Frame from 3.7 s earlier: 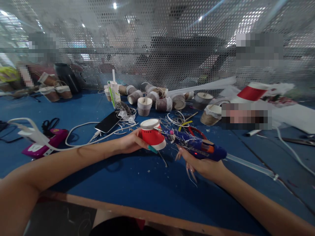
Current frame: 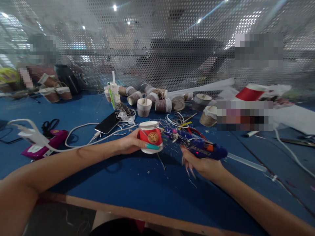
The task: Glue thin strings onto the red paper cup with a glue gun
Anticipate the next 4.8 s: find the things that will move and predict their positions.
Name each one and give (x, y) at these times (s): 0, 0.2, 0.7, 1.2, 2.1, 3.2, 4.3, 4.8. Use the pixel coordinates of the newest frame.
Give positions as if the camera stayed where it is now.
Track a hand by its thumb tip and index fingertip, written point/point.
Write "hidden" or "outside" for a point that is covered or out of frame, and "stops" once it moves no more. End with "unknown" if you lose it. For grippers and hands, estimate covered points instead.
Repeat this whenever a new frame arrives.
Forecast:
red paper cup: (151, 136) (151, 136) (151, 136) (151, 136) (146, 126) (148, 138) (152, 138) (153, 140)
blue hot glue gun: hidden hidden hidden (197, 142) (172, 154) stops
thin string: (161, 161) (162, 161) (161, 161) (162, 160) (158, 151) (171, 139) hidden hidden
left hand: (150, 147)/(158, 133) (150, 147)/(158, 133) (150, 149)/(158, 134) (149, 147)/(157, 135) (143, 127)/(146, 125) (139, 134)/(151, 137) (156, 147)/(158, 133) (161, 155)/(158, 134)

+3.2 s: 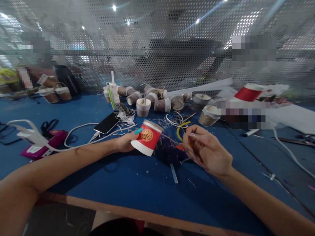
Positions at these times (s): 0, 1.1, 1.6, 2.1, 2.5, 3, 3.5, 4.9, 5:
red paper cup: (147, 138) (151, 138) (152, 139) stops
left hand: (138, 134)/(151, 136) (155, 146)/(157, 133) (159, 154)/(158, 134) (160, 155)/(156, 132) (162, 155)/(158, 133) (162, 156)/(157, 133) (162, 156)/(157, 133) (161, 154)/(159, 135) (160, 155)/(160, 136)
right hand: (189, 133)/(189, 137) (198, 167)/(182, 161) (189, 172)/(176, 169) (192, 156)/(186, 169) (197, 150)/(191, 169) (188, 159)/(181, 170) unknown

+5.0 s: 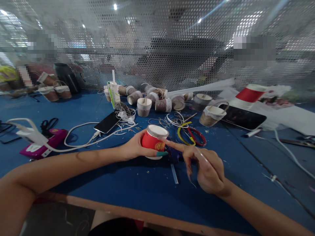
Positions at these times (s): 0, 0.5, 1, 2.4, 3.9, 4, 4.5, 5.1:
left hand: (161, 155)/(161, 136) (158, 155)/(161, 137) (155, 154)/(161, 138) (162, 158)/(161, 138) (162, 150)/(154, 134) (162, 150)/(153, 134) (160, 154)/(160, 133) (153, 153)/(162, 137)
right hand: (197, 153)/(191, 173) (210, 146)/(198, 172) (210, 138)/(204, 166) (192, 168)/(187, 176) (172, 176)/(170, 173) (174, 179)/(174, 176) (185, 166)/(180, 171) (188, 161)/(183, 171)

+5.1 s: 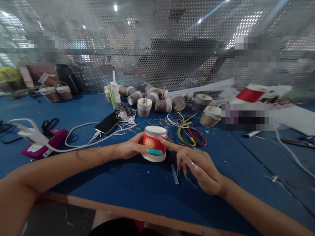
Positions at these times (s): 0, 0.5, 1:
red paper cup: (155, 143) (152, 140) (147, 127)
left hand: (154, 153)/(162, 137) (150, 149)/(161, 136) (142, 131)/(154, 125)
right hand: (188, 161)/(183, 171) (214, 141)/(207, 161) unknown

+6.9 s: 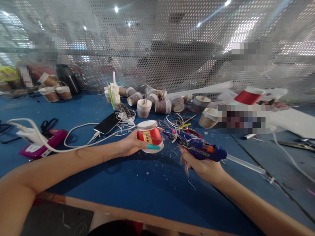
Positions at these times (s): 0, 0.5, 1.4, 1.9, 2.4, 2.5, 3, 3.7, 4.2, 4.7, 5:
red paper cup: (150, 136) (151, 135) (150, 135) (142, 125) (148, 125) (151, 129) (156, 138) (151, 126) (154, 134) stops
blue hot glue gun: (198, 144) (199, 144) (196, 141) (170, 153) stops
thin string: hidden hidden (155, 153) (156, 148) (157, 142) (156, 147) (169, 142) (181, 136) (169, 144) (171, 147) (171, 146)
left hand: (151, 148)/(155, 131) (150, 145)/(156, 130) (151, 144)/(156, 133) (151, 129)/(141, 119) (156, 130)/(146, 121) (158, 131)/(148, 123) (163, 139)/(156, 133) (160, 130)/(156, 129) (165, 150)/(156, 128) (167, 153)/(156, 128) (169, 152)/(155, 127)
right hand: (177, 148)/(184, 162) (178, 148)/(186, 161) (179, 144)/(185, 155) (165, 170)/(173, 146) (174, 150)/(178, 141) (168, 154)/(179, 145) (173, 148)/(183, 147) (209, 148)/(209, 138) (192, 174)/(191, 154) (192, 166)/(191, 153) (203, 154)/(206, 156)

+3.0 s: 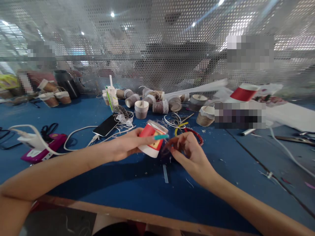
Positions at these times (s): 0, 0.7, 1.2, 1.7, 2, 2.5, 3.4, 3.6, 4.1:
red paper cup: (153, 138) (147, 126) (151, 134) (151, 135) (152, 134) (152, 135) (154, 138) (155, 138) (153, 141)
thin string: (166, 141) (177, 135) (166, 143) (167, 146) (168, 144) (167, 146) (169, 148) (170, 149) hidden
left hand: (159, 139)/(153, 133) (155, 129)/(152, 129) (161, 149)/(153, 129) (163, 152)/(152, 128) (165, 151)/(151, 128) (162, 152)/(150, 127) (160, 158)/(160, 131) (158, 158)/(162, 133) (153, 161)/(163, 136)
right hand: (169, 147)/(179, 145) (204, 145)/(204, 136) (187, 171)/(185, 152) (186, 163)/(186, 150) (197, 151)/(200, 153) (179, 164)/(179, 161) (192, 157)/(189, 163) (194, 156)/(191, 161) (193, 163)/(188, 165)

